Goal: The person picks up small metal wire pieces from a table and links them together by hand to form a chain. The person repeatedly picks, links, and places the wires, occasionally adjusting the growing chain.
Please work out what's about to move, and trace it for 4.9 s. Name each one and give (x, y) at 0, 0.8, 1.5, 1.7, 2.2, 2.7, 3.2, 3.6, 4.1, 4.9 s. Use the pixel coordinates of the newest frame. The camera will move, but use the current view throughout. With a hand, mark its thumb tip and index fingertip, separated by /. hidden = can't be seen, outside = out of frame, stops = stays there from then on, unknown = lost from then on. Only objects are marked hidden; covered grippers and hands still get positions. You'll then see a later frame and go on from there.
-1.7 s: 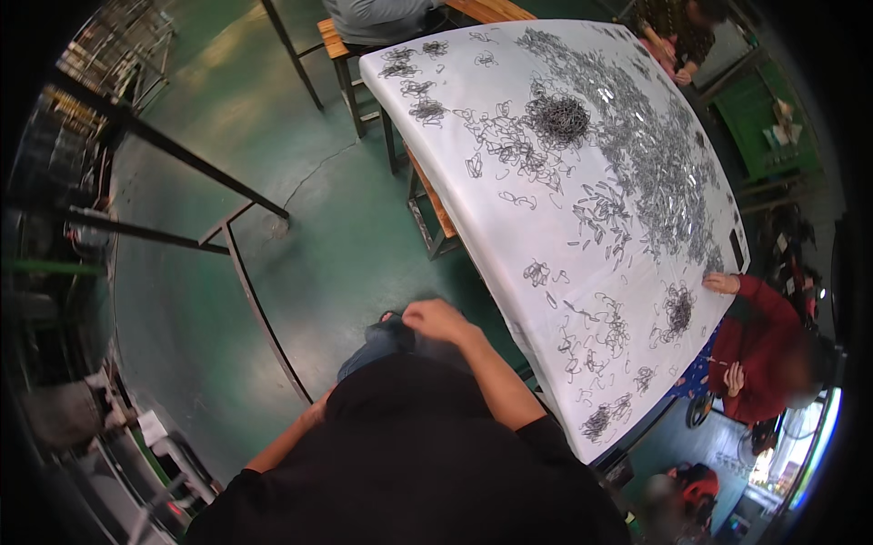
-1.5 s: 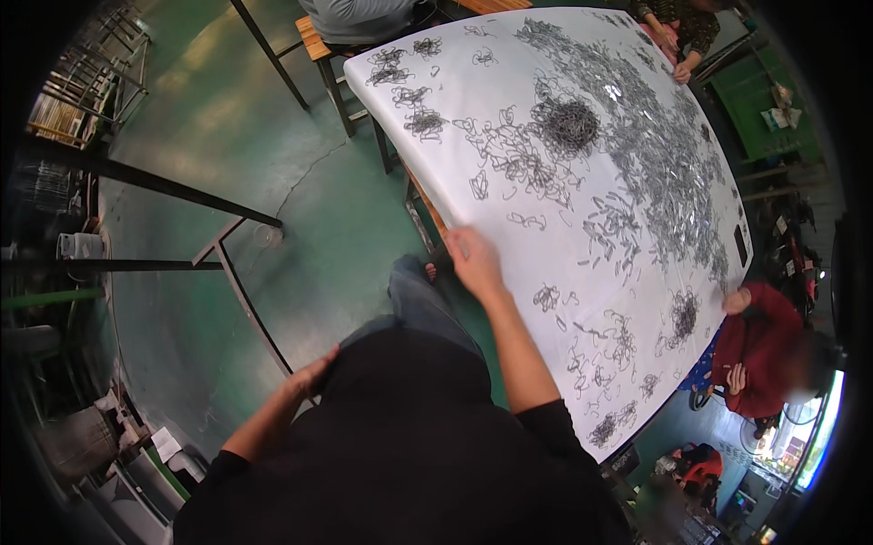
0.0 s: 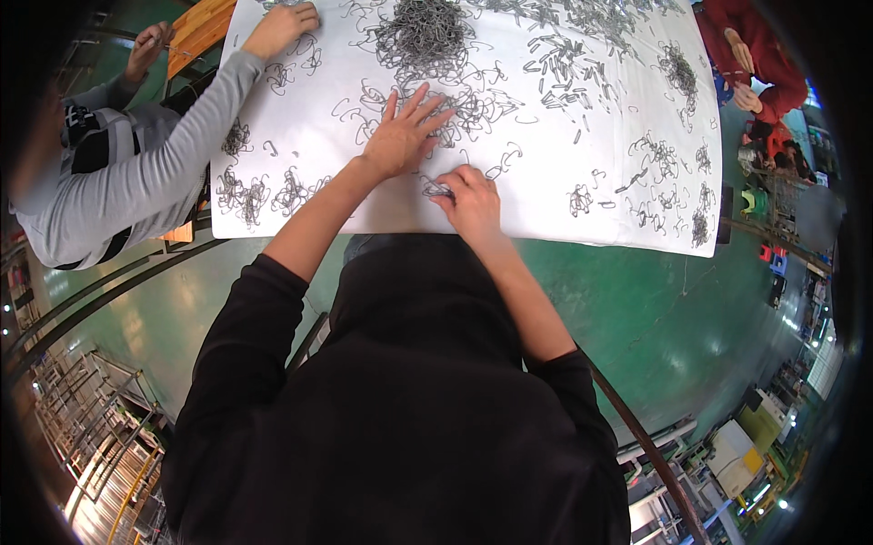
linked metal wire chain: hidden hidden hidden hidden hidden hidden hidden (546, 163) (530, 135) (544, 152)
left hand: (436, 140)/(455, 113) (451, 141)/(476, 119) (442, 83)/(455, 61) (406, 94)/(412, 73) (381, 131)/(398, 108) (346, 118)/(352, 94) (361, 116)/(363, 96) (503, 120)/(503, 109) (524, 131)/(523, 131) (512, 97)/(513, 92)
right hand: (435, 198)/(440, 182) (508, 130)/(508, 128) (498, 125)/(504, 124) (519, 147)/(523, 142) (446, 109)/(444, 102) (445, 133)/(445, 126) (433, 129)/(433, 123) (543, 165)/(543, 165) (546, 136)/(539, 138) (554, 146)/(552, 147)

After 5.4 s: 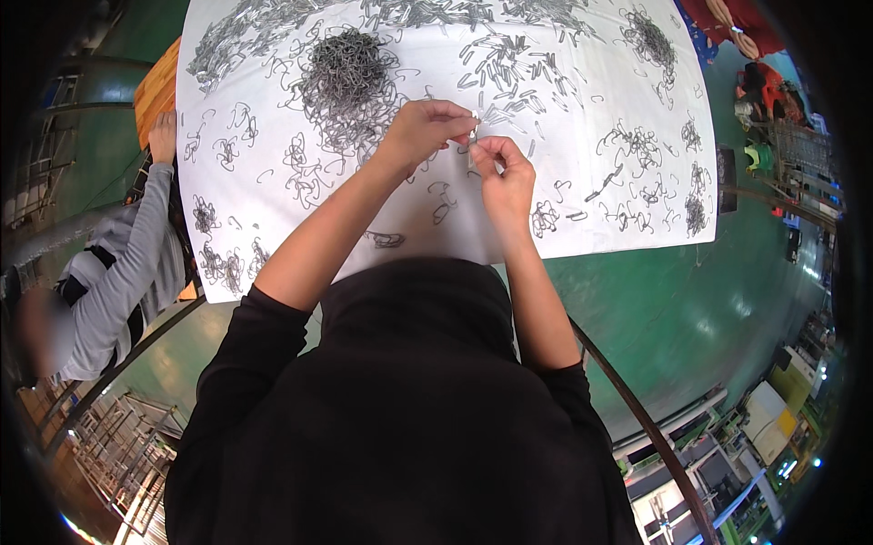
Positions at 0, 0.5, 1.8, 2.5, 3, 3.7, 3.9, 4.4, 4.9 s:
linked metal wire chain: (472, 140) (421, 114) (500, 112) (460, 117) (382, 102) (437, 119) (452, 110) (487, 106) (474, 121)
left hand: (471, 124)/(469, 124) (417, 112)/(416, 105) (453, 119)/(455, 105) (458, 111)/(455, 105) (380, 102)/(379, 93) (427, 125)/(430, 108) (442, 119)/(446, 101) (442, 102)/(438, 83) (420, 113)/(421, 103)
right hand: (474, 148)/(477, 147) (447, 147)/(449, 140) (500, 114)/(505, 111) (457, 128)/(466, 124) (433, 151)/(440, 146) (445, 115)/(468, 102) (463, 108)/(489, 101) (513, 102)/(542, 104) (498, 112)/(525, 113)

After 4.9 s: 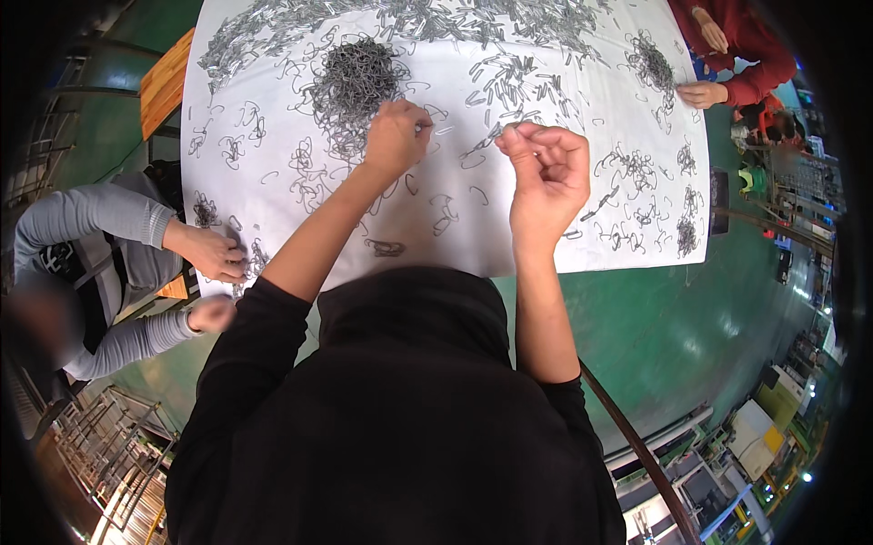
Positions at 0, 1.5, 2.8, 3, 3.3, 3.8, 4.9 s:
linked metal wire chain: (484, 140) (353, 83) (556, 217) (564, 303) (460, 354) (373, 359) hidden
left hand: (427, 126)/(429, 116) (344, 72)/(344, 63) (451, 127)/(447, 122) (448, 127)/(448, 120) (433, 149)/(431, 139) (376, 347)/(382, 339) (350, 348)/(349, 342)
right hand: (508, 133)/(533, 136) (399, 191)/(401, 185) (609, 229)/(645, 246) (595, 319)/(624, 337) (501, 367)/(521, 382) (383, 366)/(398, 375) (449, 230)/(460, 209)

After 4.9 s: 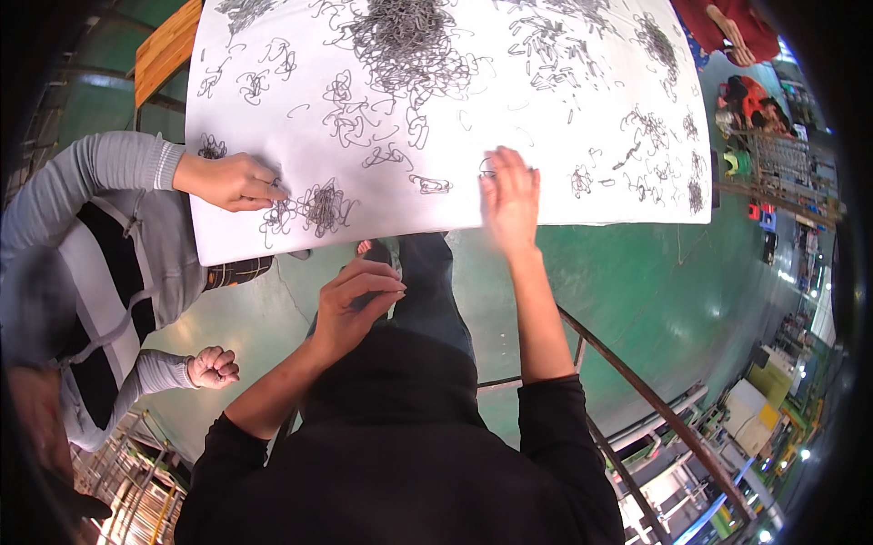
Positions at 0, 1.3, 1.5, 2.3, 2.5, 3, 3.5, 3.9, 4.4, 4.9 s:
linked metal wire chain: hidden hidden hidden (512, 291) (531, 294) (501, 306) (527, 335) (520, 350) (549, 363) (576, 374)
curved wire hook: hidden (446, 123) (463, 157) (544, 306) hidden hidden hidden hidden hidden hidden
left hand: (397, 296)/(399, 286) (422, 275)/(422, 262) (431, 273)/(435, 261) (500, 285)/(518, 269) (410, 215)/(418, 190) (190, 189)/(185, 181) (193, 192)/(191, 183) (198, 186)/(194, 178) stops
right hand: (490, 176)/(501, 154) (451, 122)/(453, 121) (469, 156)/(480, 144) (534, 311)/(561, 332) (557, 326)/(579, 351) (555, 332)/(574, 354) (572, 373)/(585, 395) (591, 379)/(599, 398) unknown

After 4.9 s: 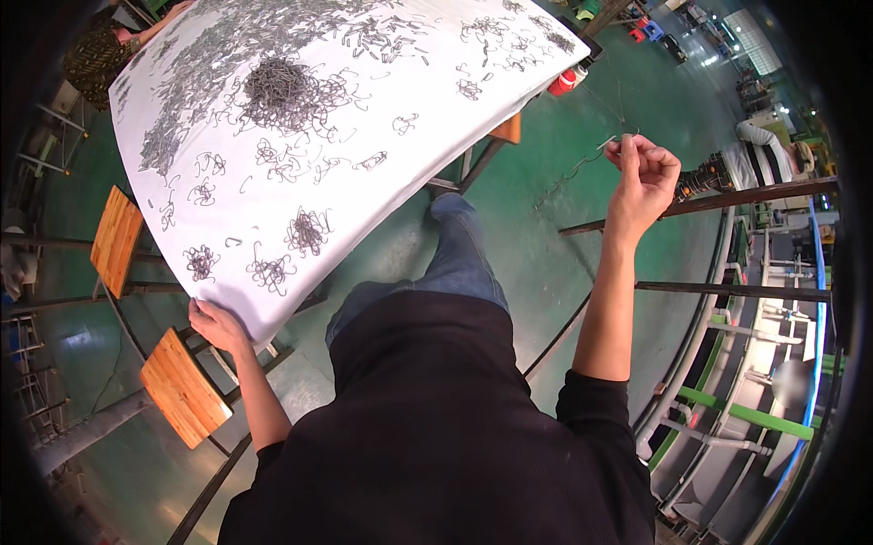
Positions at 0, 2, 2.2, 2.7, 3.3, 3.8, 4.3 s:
linked metal wire chain: (576, 170) (481, 199) (474, 203) (429, 214) (399, 230) (402, 225) (439, 202)
left hand: (199, 301)/(192, 301) (481, 184)/(479, 178) (474, 193)/(471, 187) (432, 217)/(426, 210) (400, 236)/(392, 228) (402, 230)/(396, 223) (435, 210)/(434, 197)
right hand: (627, 140)/(646, 151) (488, 208)/(508, 212) (476, 212)/(495, 216) (397, 157)/(399, 155) (326, 139)/(324, 135) (318, 135)/(314, 131) (457, 182)/(467, 163)

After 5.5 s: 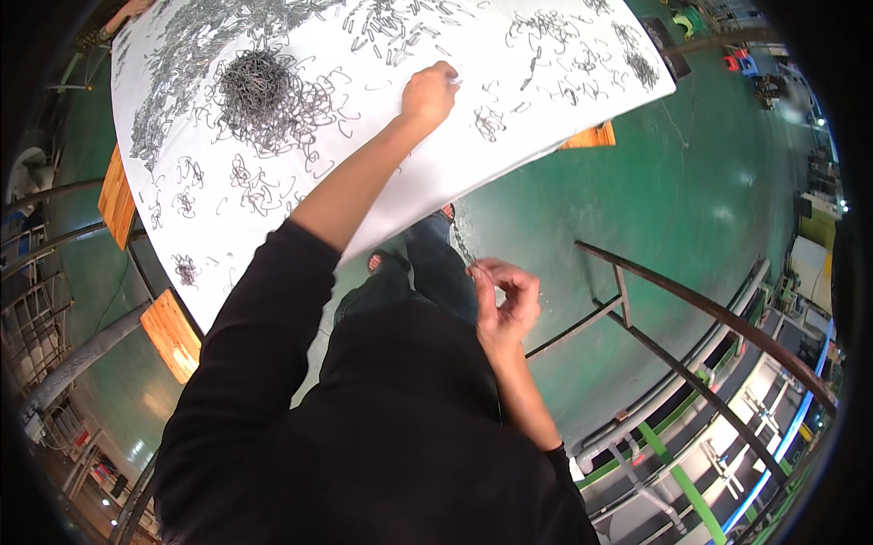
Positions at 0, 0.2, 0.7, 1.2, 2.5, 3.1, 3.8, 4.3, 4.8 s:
linked metal wire chain: (464, 249) (450, 265) (397, 298) (361, 301) (388, 291) (447, 262) (453, 253) (418, 265) (366, 290)
small flat metal link: (456, 82) (457, 171) (394, 277) hidden hidden hidden hidden hidden hidden
small flat metal link: hidden hidden hidden hidden hidden hidden (442, 46) (431, 201) (366, 272)
left hand: (462, 88)/(456, 81) (453, 181)/(449, 175) (390, 288)/(391, 282) (359, 308)/(356, 300) (384, 298)/(381, 287) (401, 155)/(401, 137) (440, 50)/(440, 43) (423, 205)/(426, 200) (359, 282)/(360, 271)
right hand: (477, 269)/(495, 275) (457, 271)/(476, 275) (403, 300)/(420, 301) (365, 234)/(364, 228) (403, 285)/(424, 259) (477, 289)/(500, 293) (470, 273)/(487, 277) (431, 279)/(448, 281) (375, 294)/(390, 292)

